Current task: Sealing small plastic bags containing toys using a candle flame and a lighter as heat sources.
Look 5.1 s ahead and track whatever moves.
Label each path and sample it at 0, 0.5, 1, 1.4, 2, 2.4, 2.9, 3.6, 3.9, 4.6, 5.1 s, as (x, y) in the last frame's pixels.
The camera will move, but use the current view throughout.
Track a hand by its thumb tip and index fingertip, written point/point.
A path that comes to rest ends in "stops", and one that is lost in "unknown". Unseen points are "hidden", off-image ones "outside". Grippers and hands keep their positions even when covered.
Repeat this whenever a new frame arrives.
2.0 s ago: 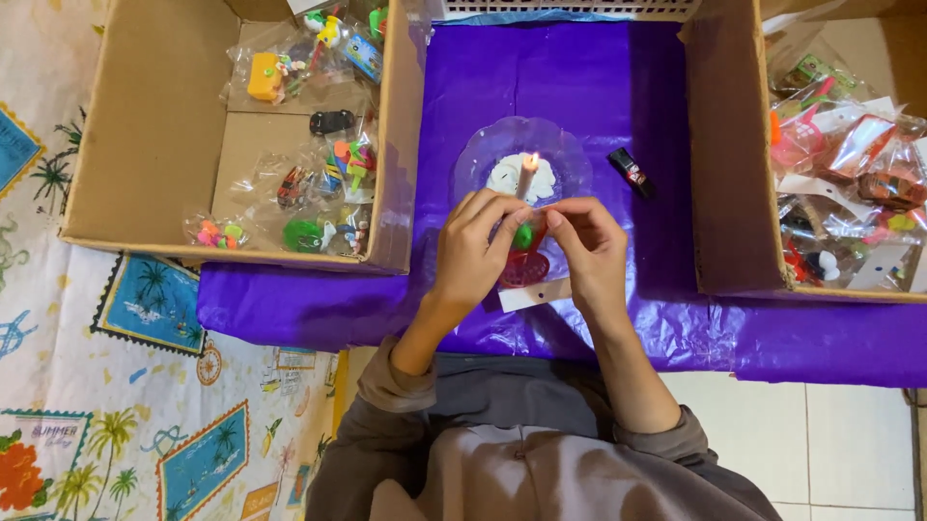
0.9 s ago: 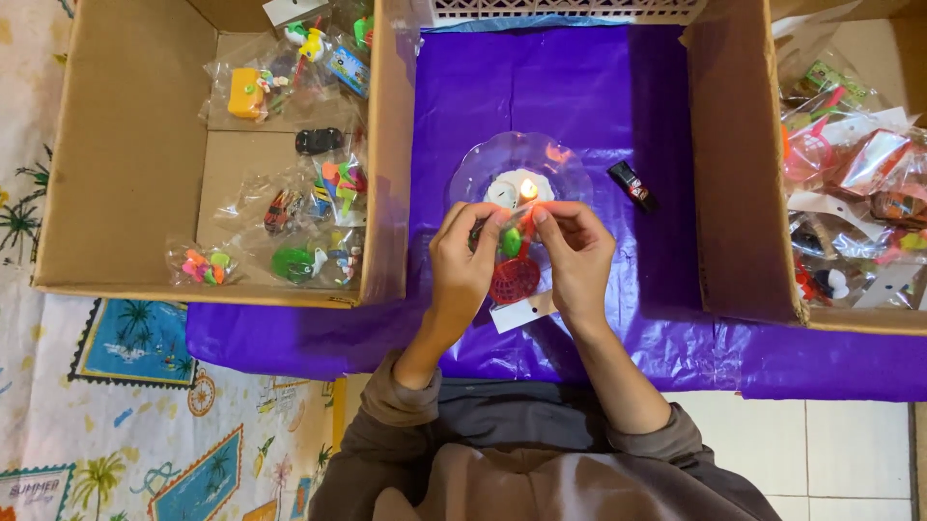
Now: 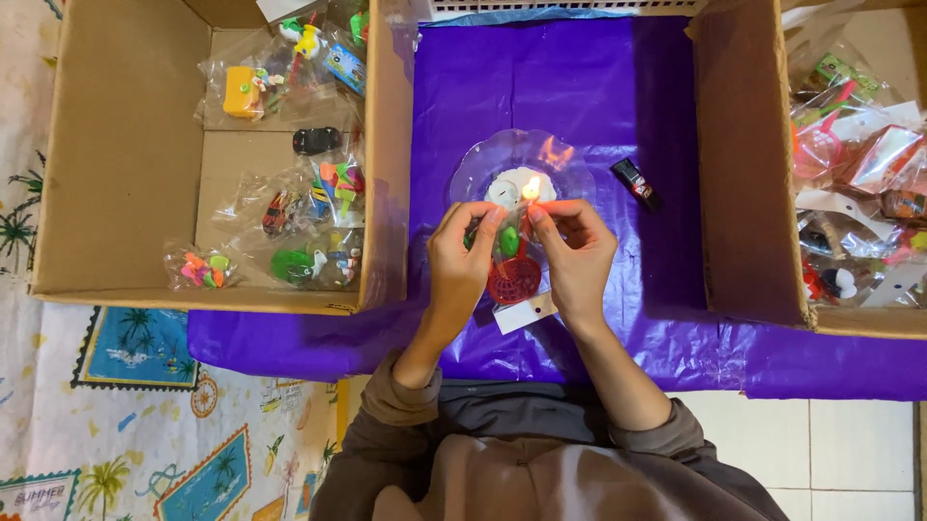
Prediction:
clear bag with red and green toy rackets: (516, 269) (514, 268) (516, 268) (518, 265) (526, 271) (533, 277) (534, 277) (515, 261) (517, 260) (515, 257) (522, 258)
left hand: (495, 209)/(503, 215) (494, 208)/(501, 214) (498, 207)/(503, 211) (503, 204)/(507, 210) (517, 213)/(518, 219) (534, 228)/(533, 232) (533, 229)/(535, 232) (506, 199)/(506, 207) (496, 201)/(498, 209) (495, 189)/(500, 201) (507, 188)/(507, 199)
right hand: (529, 208)/(537, 207) (527, 206)/(533, 207) (532, 204)/(536, 204) (536, 203)/(542, 201) (560, 211)/(561, 208) (573, 219)/(571, 218) (566, 218)/(561, 223) (546, 198)/(545, 202) (543, 195)/(544, 201) (543, 185)/(544, 195) (558, 185)/(555, 194)

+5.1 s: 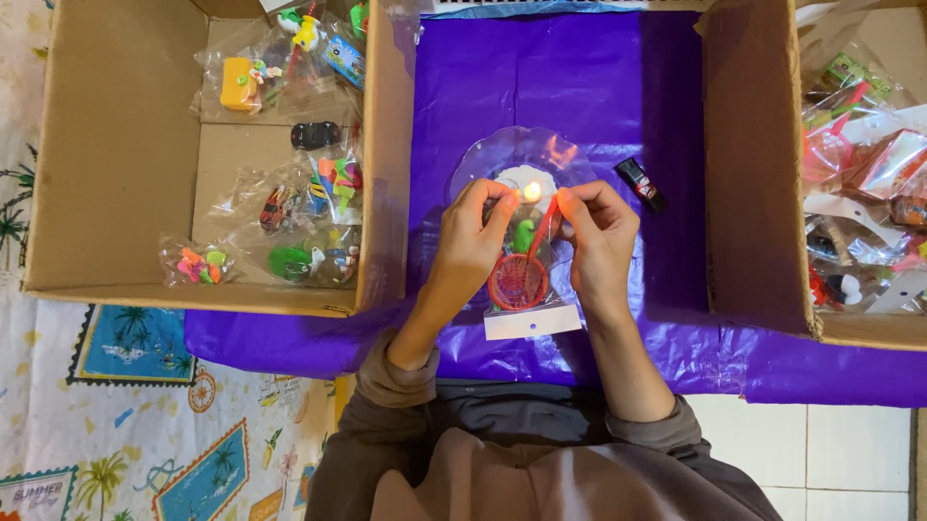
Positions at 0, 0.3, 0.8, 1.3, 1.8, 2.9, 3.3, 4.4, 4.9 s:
clear bag with red and green toy rackets: (524, 266) (521, 273) (522, 288) (522, 300) (524, 291) (514, 269) (509, 263) (510, 259) (518, 261)
left hand: (509, 195)/(510, 206) (507, 206)/(509, 217) (526, 231)/(522, 238) (538, 244)/(534, 245) (513, 241)/(511, 233) (482, 213)/(487, 211) (472, 203)/(481, 203) (474, 194)/(480, 197) (487, 193)/(493, 197)
right hand: (562, 192)/(559, 201) (559, 205)/(557, 214) (549, 228)/(547, 240) (541, 245)/(544, 253) (555, 234)/(557, 248) (569, 208)/(563, 217) (556, 201)/(550, 212) (557, 194)/(552, 206) (570, 193)/(564, 204)

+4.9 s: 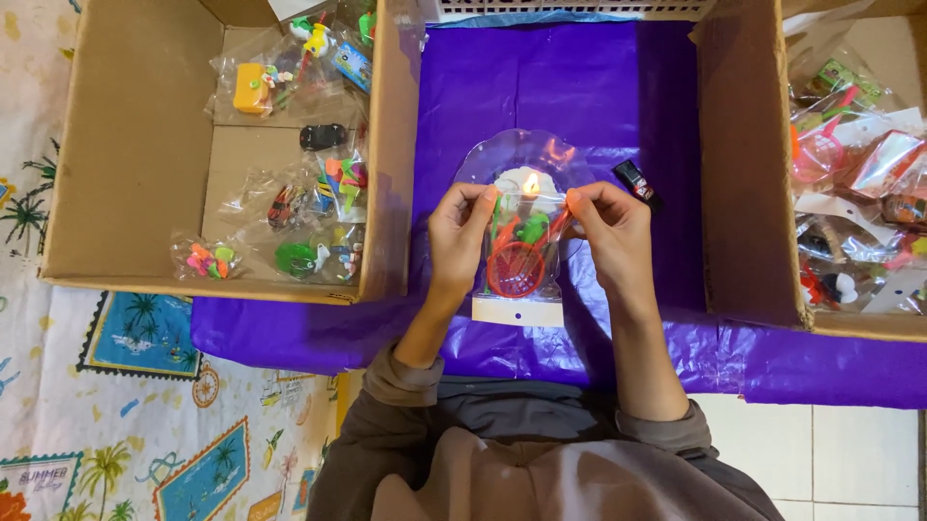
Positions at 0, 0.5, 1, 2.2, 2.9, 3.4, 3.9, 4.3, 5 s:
clear bag with red and green toy rackets: (520, 256) (515, 274) (512, 288) (519, 292) (505, 259) (503, 252) (504, 252) (510, 256) (510, 285)
left hand: (490, 191)/(495, 194) (498, 211)/(504, 215) (504, 225)/(509, 229) (518, 230)/(520, 234) (489, 195)/(492, 200) (493, 184)/(494, 191) (498, 181)/(499, 187) (505, 186)/(507, 190) (511, 216)/(513, 221)
right hand: (571, 191)/(564, 202) (575, 222)/(563, 224) (555, 247)/(552, 244) (537, 242)/(540, 248) (555, 208)/(552, 222) (557, 201)/(553, 213) (559, 200)/(557, 211) (567, 204)/(563, 215) (550, 241)/(548, 237)

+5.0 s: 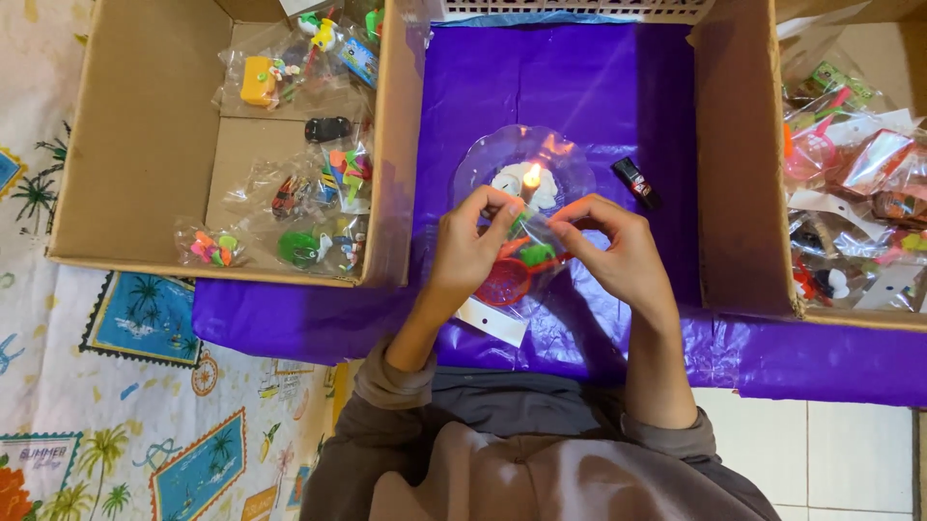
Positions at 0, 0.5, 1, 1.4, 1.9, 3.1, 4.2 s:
clear bag with red and green toy rackets: (513, 271) (515, 280) (518, 266) (520, 263) (515, 244) (519, 242) (535, 268)
left hand: (515, 203)/(517, 208) (528, 222)/(530, 224) (527, 216)/(528, 212) (529, 213)/(528, 209) (510, 190)/(501, 181) (511, 190)/(490, 184) (536, 227)/(515, 221)
right hand: (553, 227)/(551, 223) (542, 235)/(544, 234) (538, 220)/(540, 219) (538, 216)/(540, 210) (550, 201)/(559, 190) (560, 197)/(568, 190) (556, 226)/(559, 220)

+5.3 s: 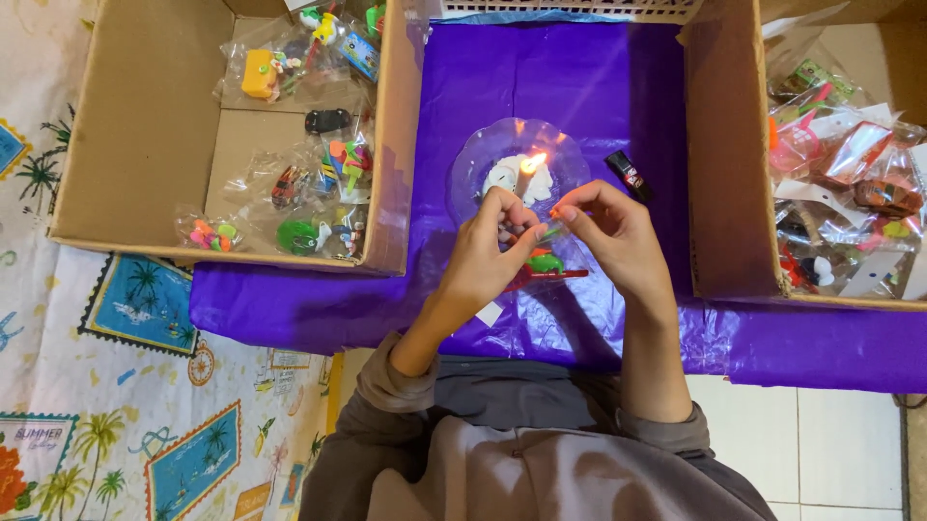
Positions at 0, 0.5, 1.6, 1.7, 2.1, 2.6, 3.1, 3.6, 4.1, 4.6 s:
clear bag with red and green toy rackets: (537, 266) (553, 270) (612, 253) (624, 254) (730, 227) outside stops
clear bag with red and black toy car: (327, 120) (327, 120) (327, 120) (327, 120) (327, 120) (327, 120) (327, 120) (327, 120) (352, 116) (366, 120)
left hand: (545, 230)/(520, 224) (569, 240)/(542, 236) (650, 211)/(617, 217) (666, 212)/(633, 216) (665, 187)/(662, 170) (806, 192)/(814, 165) (693, 159)/(710, 131) (388, 135)/(383, 112) (394, 159)/(393, 131) (380, 170)/(380, 145)
right hand: (560, 208)/(558, 201) (582, 229)/(609, 169) (663, 232)/(675, 212) (678, 229)/(685, 229) (888, 211)/(897, 203) outside (798, 107)/(864, 42) (442, 127)/(430, 74) (372, 168)/(353, 164) (374, 167)/(345, 164)

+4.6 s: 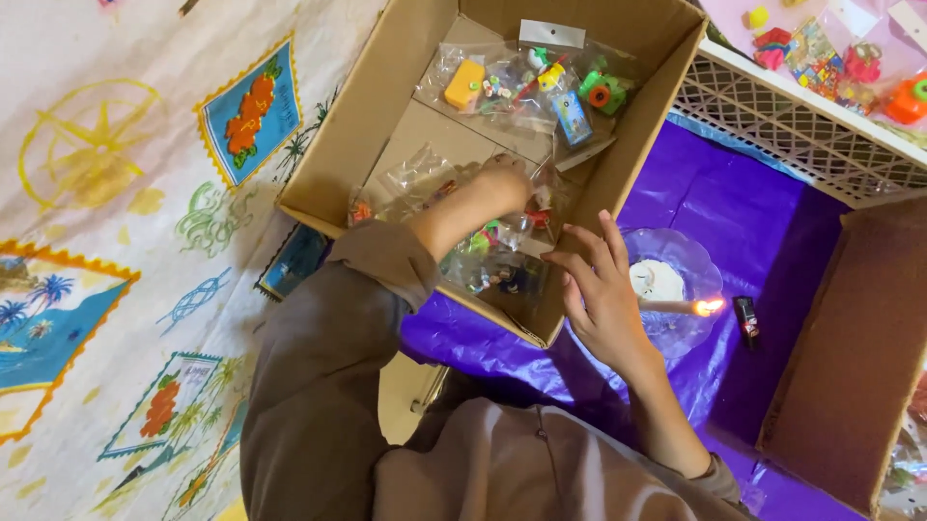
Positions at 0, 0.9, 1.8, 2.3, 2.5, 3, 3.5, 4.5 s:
clear bag with red and black toy car: (524, 169) (538, 159) (777, 356) (857, 419) (861, 424) (870, 428) (844, 424) (806, 440)
left hand: (513, 214)/(520, 189) (524, 164)/(521, 162) (740, 330)/(738, 301) (813, 377)/(820, 347) (802, 394)/(800, 365) (827, 437)/(825, 374) (796, 405)/(793, 383) (811, 416)/(817, 399)
right hand: (570, 274)/(546, 258) (563, 278)/(541, 262) (752, 363)/(881, 320) (854, 409)/(925, 380) (869, 420)/(925, 389) (831, 427)/(889, 403) (814, 421)/(865, 400) (814, 422)/(828, 409)

